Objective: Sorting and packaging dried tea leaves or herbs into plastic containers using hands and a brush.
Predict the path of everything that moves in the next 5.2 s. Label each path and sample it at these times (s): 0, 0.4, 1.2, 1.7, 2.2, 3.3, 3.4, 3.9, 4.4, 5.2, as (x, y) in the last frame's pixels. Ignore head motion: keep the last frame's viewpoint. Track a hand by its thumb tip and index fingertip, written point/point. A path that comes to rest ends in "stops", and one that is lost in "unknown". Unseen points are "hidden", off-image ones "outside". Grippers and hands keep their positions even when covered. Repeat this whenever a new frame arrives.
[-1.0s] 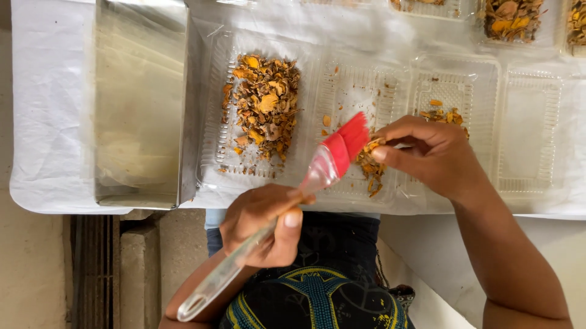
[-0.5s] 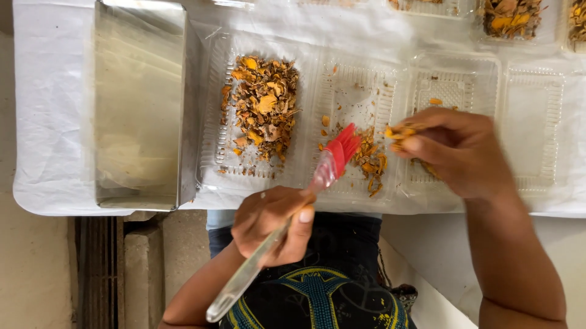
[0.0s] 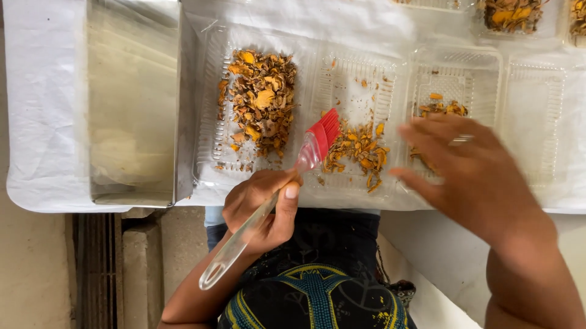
red silicone brush with clear handle: (270, 201) (272, 194) (264, 192) (248, 192) (250, 193) (290, 219) (302, 221) (283, 206) (273, 197) (269, 190)
small bunch of dried orange herb pieces: (361, 146) (361, 146) (352, 146) (343, 142) (347, 141) (376, 120) (376, 116) (422, 100) hidden hidden
left hand: (292, 187)/(293, 174) (295, 183)/(296, 170) (285, 182)/(287, 167) (260, 188)/(259, 172) (264, 187)/(265, 172) (309, 205)/(313, 189) (320, 204)/(323, 187) (302, 189)/(300, 181) (294, 185)/(295, 173) (292, 176)/(291, 163)
right hand: (394, 171)/(404, 130) (380, 179)/(370, 129) (359, 153)/(358, 137) (345, 155)/(339, 138) (356, 165)/(340, 136) (388, 120)/(384, 105) (386, 119)/(376, 103) (432, 101)/(426, 94) (456, 134)/(476, 111) (367, 149)/(373, 147)

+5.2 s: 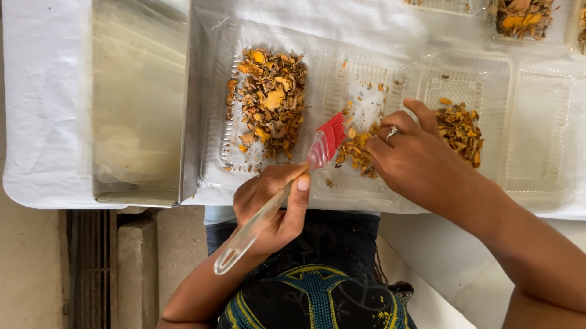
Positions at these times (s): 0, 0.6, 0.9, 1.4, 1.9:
red silicone brush with clear handle: (280, 195) (332, 145) (353, 168) (397, 138) (362, 158)
left hand: (305, 181)/(303, 167) (329, 135)/(349, 112) (343, 168)/(373, 140) (384, 131)/(414, 114) (348, 147)/(367, 145)
right hand: (375, 152)/(381, 150) (354, 195)/(356, 156) (356, 200)/(358, 187) (370, 191)/(363, 196) (364, 198)/(375, 198)

